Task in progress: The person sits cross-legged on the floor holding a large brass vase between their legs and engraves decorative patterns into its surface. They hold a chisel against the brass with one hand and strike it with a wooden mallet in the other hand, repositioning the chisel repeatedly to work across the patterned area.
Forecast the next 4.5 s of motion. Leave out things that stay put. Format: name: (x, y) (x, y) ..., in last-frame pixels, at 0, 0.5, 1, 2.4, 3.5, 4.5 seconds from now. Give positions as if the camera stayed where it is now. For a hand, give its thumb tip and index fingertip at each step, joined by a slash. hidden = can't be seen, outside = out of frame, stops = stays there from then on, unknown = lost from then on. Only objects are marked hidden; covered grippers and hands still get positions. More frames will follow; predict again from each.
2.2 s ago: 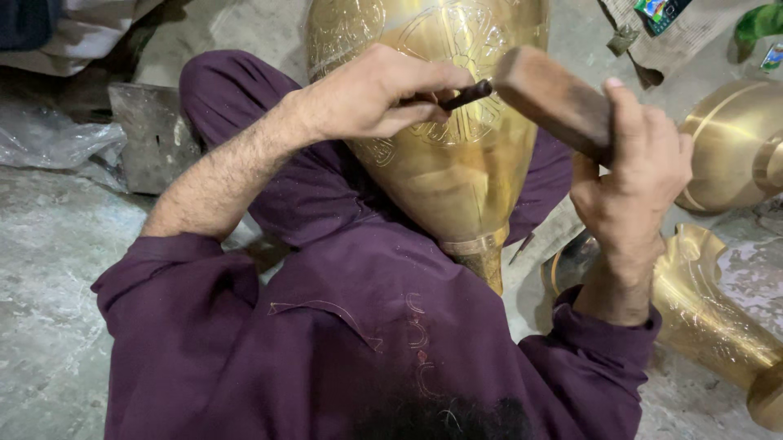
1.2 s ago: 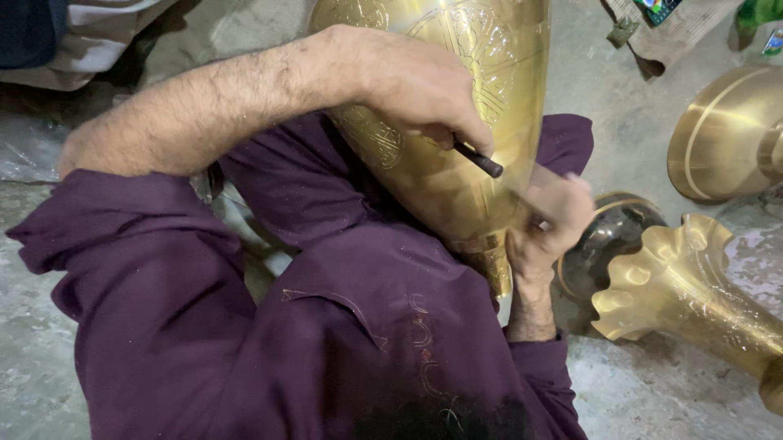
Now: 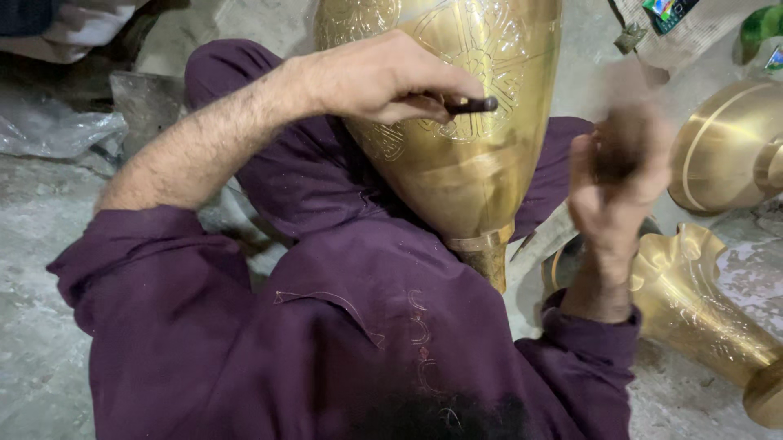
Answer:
dark metal chisel: (470, 106) (438, 69) (406, 82) (455, 64) (394, 66) (497, 113)
wooden bar mallet: (621, 132) (656, 6) (483, 19) (618, 14) (614, 6) (685, 200)
left hand: (442, 126)/(483, 95) (424, 99)/(440, 53) (412, 100)/(409, 66) (436, 94)/(461, 44) (409, 92)/(392, 55) (453, 121)/(507, 110)
right hand: (584, 137)/(662, 90) (620, 63)/outside (583, 21)/outside (623, 73)/outside (611, 43)/outside (571, 192)/(655, 172)

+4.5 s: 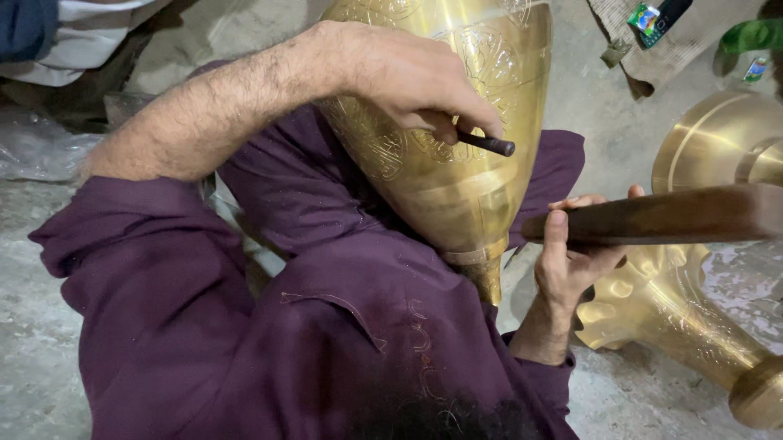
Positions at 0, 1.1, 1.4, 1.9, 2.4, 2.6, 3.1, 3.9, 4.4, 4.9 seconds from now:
dark metal chisel: (485, 143) (491, 130) (482, 120) (483, 124) (473, 121) (456, 109) (480, 133) (465, 116) (384, 107) (383, 112)
wooden bar mallet: (655, 218) (575, 163) (580, 151) (630, 158) (560, 145) (554, 126) (572, 131) (596, 147) (528, 80) (422, 57)
left hand: (445, 149)/(494, 141) (458, 138)/(509, 123) (452, 132)/(499, 110) (449, 134)/(497, 118) (442, 132)/(487, 114) (438, 125)/(476, 93) (446, 145)/(494, 125) (436, 130)/(473, 103) (403, 124)/(383, 94) (400, 133)/(390, 112)
right hand: (554, 209)/(628, 191) (562, 182)/(617, 159) (569, 176)/(638, 144) (564, 183)/(602, 145) (562, 179)/(611, 130) (575, 161)/(608, 110) (553, 170)/(594, 135) (571, 170)/(623, 124) (573, 88)/(555, 45) (528, 27)/(482, 28)

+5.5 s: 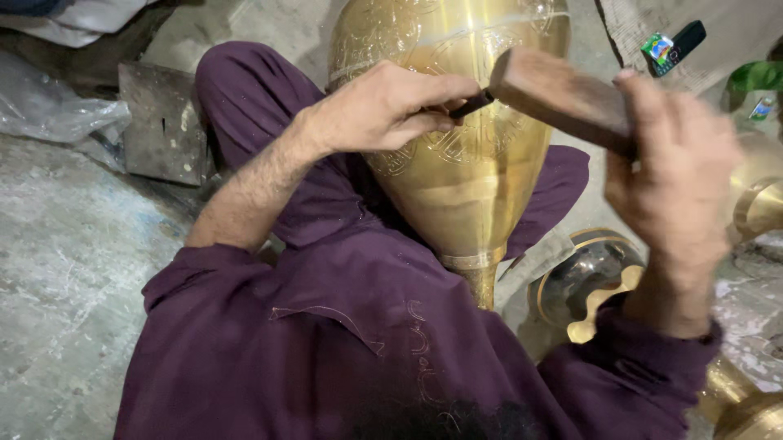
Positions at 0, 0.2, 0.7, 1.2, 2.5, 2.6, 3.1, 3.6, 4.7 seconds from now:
dark metal chisel: (470, 105) (493, 104) (499, 123) (496, 131) (485, 107) (490, 105) (486, 111) (486, 136) (482, 119)
wooden bar mallet: (585, 108) (550, 135) (576, 155) (577, 161) (587, 122) (691, 109) (581, 122) (585, 163) (547, 163)
left hand: (449, 129)/(482, 93) (467, 127)/(506, 92) (467, 138)/(515, 116) (462, 143)/(511, 127) (461, 122)/(504, 91) (462, 125)/(502, 94) (458, 129)/(499, 100) (456, 146)/(504, 126) (454, 138)/(503, 105)
right hand: (621, 143)/(627, 87) (569, 175)/(585, 126) (581, 183)/(630, 153) (576, 177)/(632, 152) (594, 146)/(656, 103) (595, 143)/(672, 98) (606, 154)/(631, 107) (580, 178)/(619, 152) (550, 206)/(581, 161)

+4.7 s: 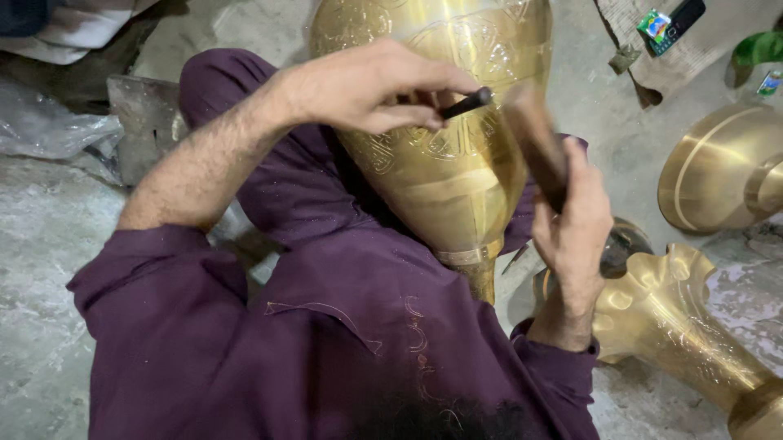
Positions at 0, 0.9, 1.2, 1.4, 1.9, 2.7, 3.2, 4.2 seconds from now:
dark metal chisel: (465, 105) (455, 98) (436, 92) (450, 100) (466, 122) (437, 71) (390, 57) (517, 85)
wooden bar mallet: (541, 147) (599, 102) (561, 92) (566, 90) (557, 136) (637, 257) (634, 257) (570, 143)
left hand: (437, 127)/(484, 88) (436, 125)/(467, 84) (429, 121)/(443, 74) (438, 126)/(457, 83) (443, 138)/(486, 113) (406, 98)/(443, 72) (394, 88)/(400, 40) (477, 109)/(519, 82)
right hand: (547, 191)/(576, 141) (611, 138)/(638, 81) (642, 124)/(619, 65) (618, 116)/(610, 58) (569, 170)/(621, 136) (548, 208)/(633, 211) (517, 202)/(579, 171) (511, 219)/(554, 185)

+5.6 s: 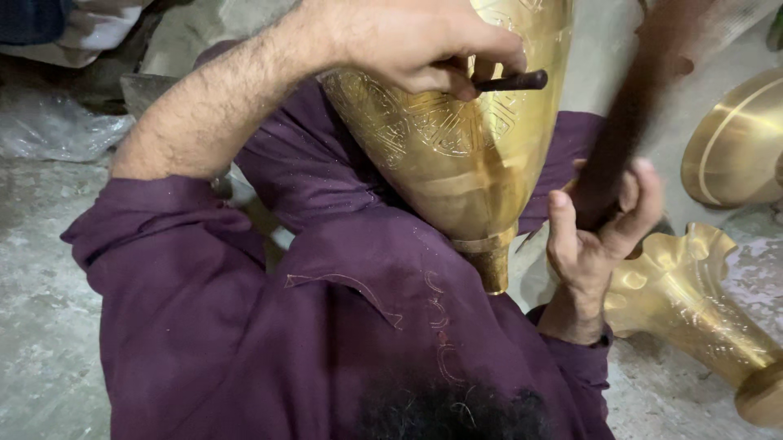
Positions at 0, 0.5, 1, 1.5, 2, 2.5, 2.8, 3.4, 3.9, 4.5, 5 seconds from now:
dark metal chisel: (509, 83) (505, 75) (505, 77) (519, 94) (532, 128) (601, 64) (599, 54) (607, 64) (620, 97) (592, 134) (585, 155)
wooden bar mallet: (634, 110) (616, 96) (575, 85) (649, 118) (641, 218) (694, 196) (609, 131) (671, 137) (650, 164) (591, 172) (631, 220)
left hand: (469, 98)/(516, 74) (466, 96)/(515, 63) (467, 93)/(511, 65) (477, 107)/(531, 87) (491, 118)/(538, 128) (544, 85)/(606, 64) (551, 80)/(593, 56) (564, 81)/(621, 49) (575, 103)/(627, 88) (562, 120)/(602, 135) (560, 122)/(593, 158)
right hand: (548, 195)/(633, 159) (555, 179)/(631, 138) (549, 173)/(630, 134) (546, 194)/(622, 175) (517, 218)/(591, 235) (552, 222)/(636, 218) (543, 208)/(607, 179) (631, 206)/(751, 169) (586, 228)/(670, 216) (532, 232)/(611, 248) (518, 231)/(592, 245)

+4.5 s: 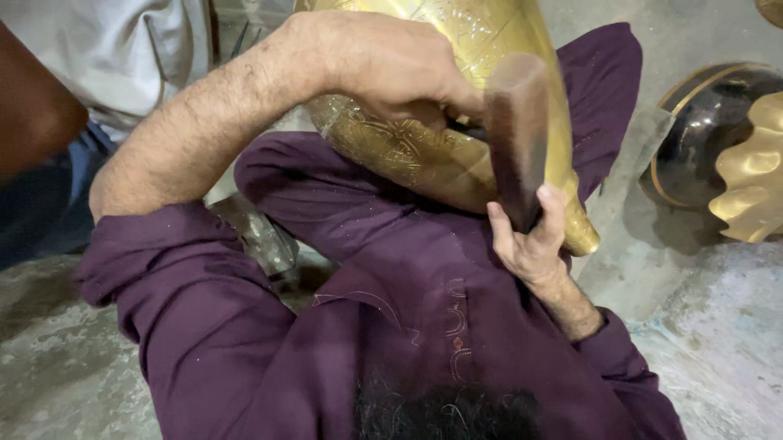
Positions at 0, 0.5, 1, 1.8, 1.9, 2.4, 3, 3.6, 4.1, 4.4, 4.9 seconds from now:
dark metal chisel: (466, 128) (475, 146) (472, 145) (452, 119) (449, 118) (418, 97) (359, 93) (311, 127) (296, 140) (298, 150) (298, 149)
wooden bar mallet: (517, 141) (581, 163) (561, 150) (561, 139) (551, 115) (579, 83) (462, 83) (505, 16) hidden hidden hidden
left hand: (434, 131)/(476, 124) (436, 132)/(485, 143) (434, 131)/(486, 140) (415, 125)/(459, 114) (410, 123)/(455, 108) (390, 119)/(421, 85) (359, 114)/(356, 77) (322, 128)/(307, 115) (316, 138)/(276, 125) (318, 144)/(293, 138) (316, 141)/(283, 134)
right hand: (499, 214)/(562, 203) (491, 216)/(550, 205) (491, 214)/(547, 196) (499, 205)/(558, 182) (500, 199)/(559, 172) (507, 165)/(558, 113) (518, 115)/(519, 67) (479, 52)/(451, 17) (459, 26)/outside (460, 21)/outside (459, 17)/outside

